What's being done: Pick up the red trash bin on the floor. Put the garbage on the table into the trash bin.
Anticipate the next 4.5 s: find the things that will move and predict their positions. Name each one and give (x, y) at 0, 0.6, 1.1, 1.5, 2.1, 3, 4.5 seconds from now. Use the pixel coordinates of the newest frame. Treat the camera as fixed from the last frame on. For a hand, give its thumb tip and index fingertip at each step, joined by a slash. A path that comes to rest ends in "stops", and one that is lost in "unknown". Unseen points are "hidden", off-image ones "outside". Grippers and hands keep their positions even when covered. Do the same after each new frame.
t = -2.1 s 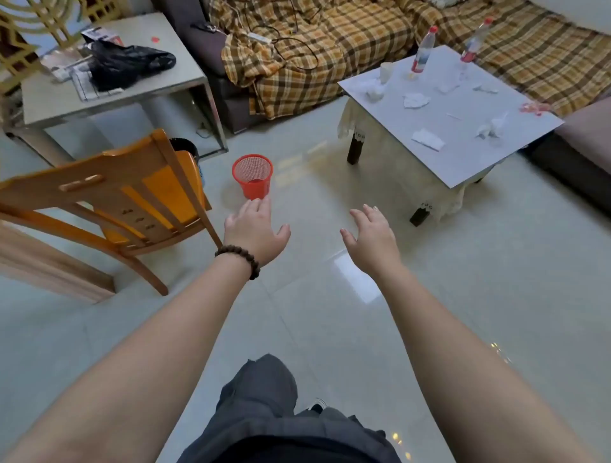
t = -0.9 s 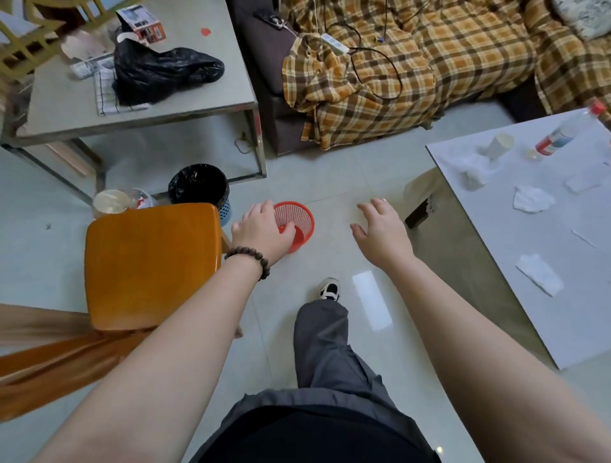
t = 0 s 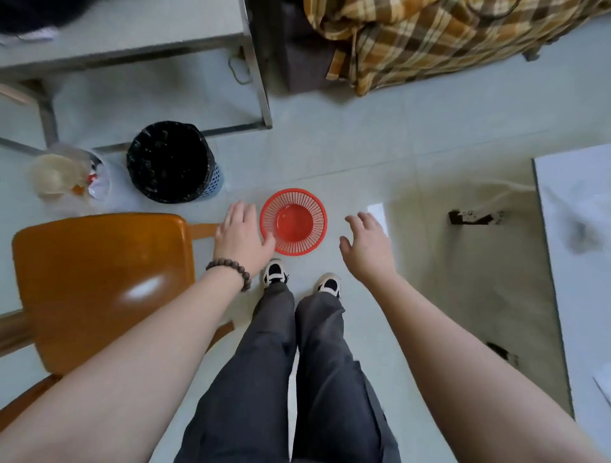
red mesh trash bin: (293, 221) (295, 222) (311, 225) (373, 179) (548, 211) outside outside
crumpled translucent plastic bag: (579, 227) (579, 227) (579, 227) (579, 227) (579, 227) outside outside
left hand: (267, 230)/(249, 202) (277, 229)/(260, 212) (271, 219)/(269, 199) (296, 159)/(305, 123) (504, 147)/(534, 95) outside outside
right hand: (343, 236)/(350, 217) (316, 230)/(332, 213) (350, 234)/(355, 218) (455, 218)/(457, 190) outside outside outside

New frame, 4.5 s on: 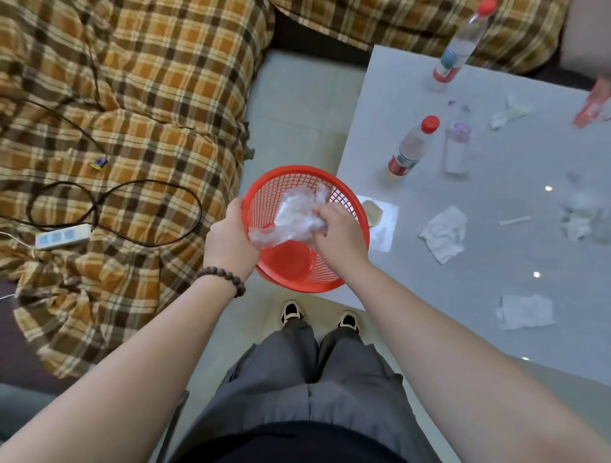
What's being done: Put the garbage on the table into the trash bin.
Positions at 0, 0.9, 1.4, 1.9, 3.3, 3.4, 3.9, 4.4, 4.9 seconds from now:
red mesh trash bin: (304, 229) (289, 239) (291, 246) (317, 201) (343, 191) (344, 196) (362, 247) (387, 281) (406, 263)
crumpled translucent plastic bag: (291, 218) (279, 256) (284, 263) (297, 216) (328, 223) (330, 224) (343, 233) (356, 241) (370, 250)
paper cup: (370, 214) (363, 212) (360, 207) (313, 203) (338, 190) (338, 195) (352, 242) (371, 291) (397, 278)
plastic bottle with red cap: (412, 147) (412, 147) (412, 147) (412, 147) (409, 149) (410, 143) (362, 252) (391, 285) (393, 271)
left hand: (258, 226)/(243, 195) (246, 244)/(235, 221) (245, 248)/(234, 227) (262, 196)/(253, 168) (300, 196)/(287, 178) (301, 201)/(289, 184) (306, 262)/(291, 236) (334, 297)/(321, 272) (376, 290)/(360, 271)
right hand: (320, 230)/(311, 210) (354, 223)/(354, 204) (359, 212)/(356, 198) (300, 212)/(304, 175) (451, 131)/(444, 121) (467, 128)/(462, 118) (424, 258)/(413, 250) (449, 288)/(439, 261) (479, 254)/(475, 233)

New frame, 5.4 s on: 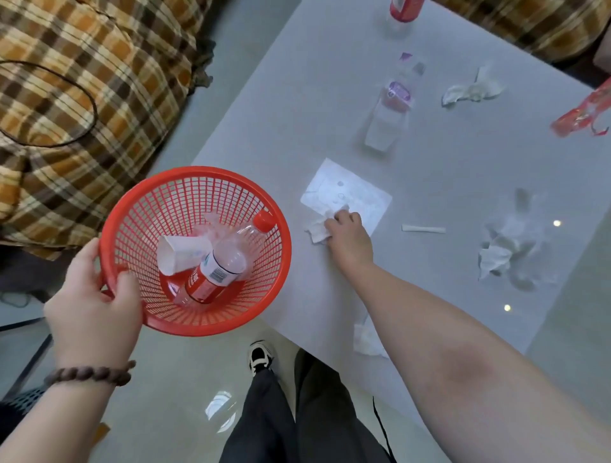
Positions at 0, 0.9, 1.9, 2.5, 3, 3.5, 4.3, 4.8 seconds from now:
red mesh trash bin: (195, 250) (308, 301) (306, 272) (349, 284) (338, 229) (353, 217) (440, 247) (422, 234)
plastic bottle with red cap: (225, 263) hidden (320, 300) (315, 316) (351, 256) (374, 240) (442, 278) (439, 259)
wrinkled white tissue: (325, 226) (278, 310) (294, 265) (303, 274) (314, 223) (338, 218) (413, 245) (403, 234)
folded white tissue: (368, 339) hidden (381, 343) (337, 243) hidden hidden hidden hidden
thin white stick: (424, 229) (424, 229) (424, 229) (424, 229) (424, 229) (415, 229) (437, 210) (413, 223)
left hand: (124, 267)/(102, 237) (227, 295)/(213, 251) (246, 258)/(241, 215) (271, 240)/(273, 184) (269, 209)/(260, 163) (297, 219)/(284, 185) (378, 240)/(365, 196) (367, 228)/(354, 188)
right hand: (336, 233)/(329, 225) (293, 324)/(294, 265) (394, 349)/(386, 339) (347, 258)/(346, 239) (454, 250)/(473, 230) (439, 242)/(430, 222) (464, 230)/(465, 228) (499, 256)/(514, 236)

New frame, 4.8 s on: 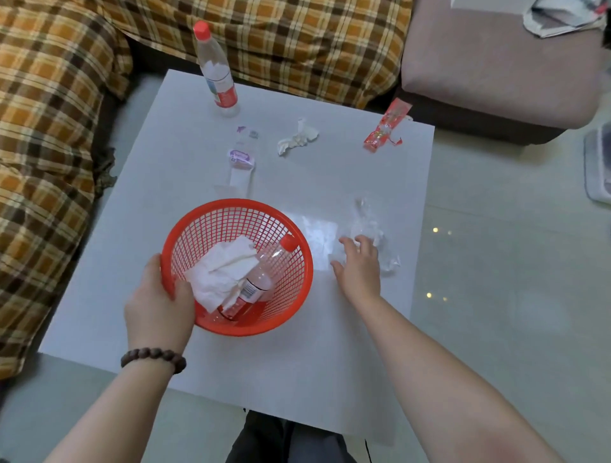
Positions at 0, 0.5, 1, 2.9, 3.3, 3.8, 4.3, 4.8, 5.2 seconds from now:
red mesh trash bin: (237, 267) (238, 272) (233, 277) (218, 293) (201, 292) (102, 342) outside outside outside
plastic bottle with red cap: (258, 282) (259, 286) (252, 292) (249, 296) (225, 310) (90, 341) outside outside outside
wrinkled white tissue: (221, 272) (225, 273) (212, 280) (210, 292) (180, 291) (29, 340) outside outside outside
thin white stick: (237, 260) (239, 262) (232, 267) (219, 287) hidden hidden hidden hidden hidden
small crumpled white tissue: (339, 256) (339, 272) (329, 256) (217, 343) (193, 354) (99, 426) hidden hidden hidden
clear crumpled plastic wrap: (370, 232) (370, 232) (370, 232) (345, 251) (252, 231) (66, 360) outside outside outside
left hand: (177, 279)/(162, 252) (180, 280)/(166, 255) (162, 287)/(146, 254) (152, 312)/(132, 281) (118, 307)/(98, 277) outside outside outside outside
right hand: (335, 259)/(342, 239) (345, 272)/(342, 267) (324, 256)/(318, 243) (352, 264)/(347, 253) (256, 254)/(254, 224) (76, 330)/(76, 274) (3, 353)/outside outside outside

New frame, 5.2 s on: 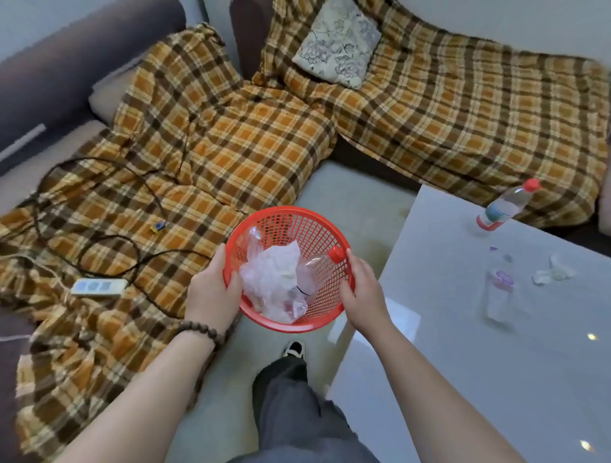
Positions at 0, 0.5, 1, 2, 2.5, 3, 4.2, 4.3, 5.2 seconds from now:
red mesh trash bin: (289, 268) (349, 172) (413, 118) (536, 88) outside outside outside outside outside
plastic bottle with red cap: (315, 273) (369, 183) (425, 133) (536, 101) (603, 119) outside outside outside outside
plastic bottle with red cap: (507, 205) (507, 205) (507, 205) (507, 205) (507, 205) (507, 205) outside outside outside
wrinkled white tissue: (282, 261) (349, 163) (416, 112) (540, 85) outside outside outside hidden hidden
clear crumpled plastic wrap: (267, 283) (331, 174) (395, 117) (522, 81) (604, 97) outside outside outside outside
left hand: (234, 271)/(235, 244) (308, 157)/(318, 141) (382, 97)/(396, 90) (524, 63)/(541, 63) outside outside outside outside outside
right hand: (345, 278)/(347, 247) (393, 196)/(404, 173) (445, 146)/(463, 130) (542, 119)/(566, 116) (602, 134)/outside outside outside outside (551, 286)/(521, 302)

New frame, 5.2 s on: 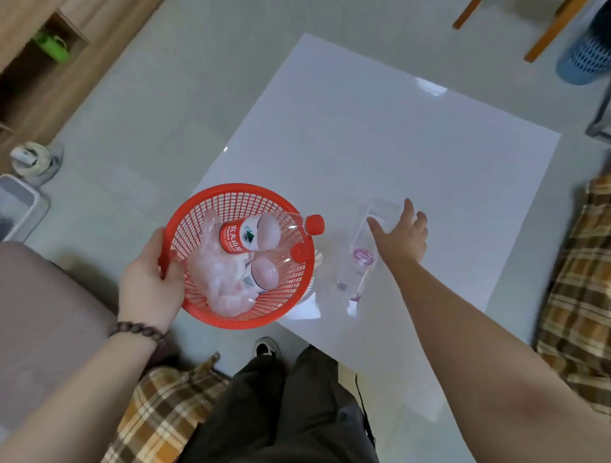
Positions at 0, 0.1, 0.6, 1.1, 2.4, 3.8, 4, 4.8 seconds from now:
red mesh trash bin: (238, 256) (233, 256) (208, 255) (230, 251) (130, 320) (41, 339) (57, 333) (71, 333)
plastic bottle with red cap: (267, 270) (265, 269) (243, 266) hidden (177, 309) (84, 323) (97, 311) (106, 309)
plastic bottle with red cap: (265, 232) (259, 233) (231, 233) (269, 214) (154, 284) (69, 302) (85, 300) (95, 304)
clear crumpled plastic wrap: (216, 272) (214, 272) (191, 277) (200, 276) (121, 349) (17, 369) (35, 362) (53, 359)
clear package with purple label: (368, 253) (368, 253) (351, 224) (239, 273) (169, 333) (101, 339) (115, 334) (130, 335)
twisted white tissue: (317, 260) (317, 260) (317, 260) hidden (292, 270) (59, 366) (72, 358) (86, 352)
red plastic wrapper: (188, 271) (188, 271) (188, 271) (188, 271) (188, 271) (188, 271) (188, 271) (168, 272)
left hand: (176, 257)/(167, 225) (174, 258)/(162, 228) (150, 267)/(146, 245) (161, 261)/(157, 237) (70, 364)/(55, 347) outside outside (21, 375)/(6, 363)
right hand: (372, 219)/(409, 202) (361, 207)/(398, 192) (349, 190)/(366, 177) (215, 251)/(225, 219) (291, 283)/(286, 265) (99, 307)/(98, 279) (166, 277)/(172, 252) (175, 261)/(179, 264)

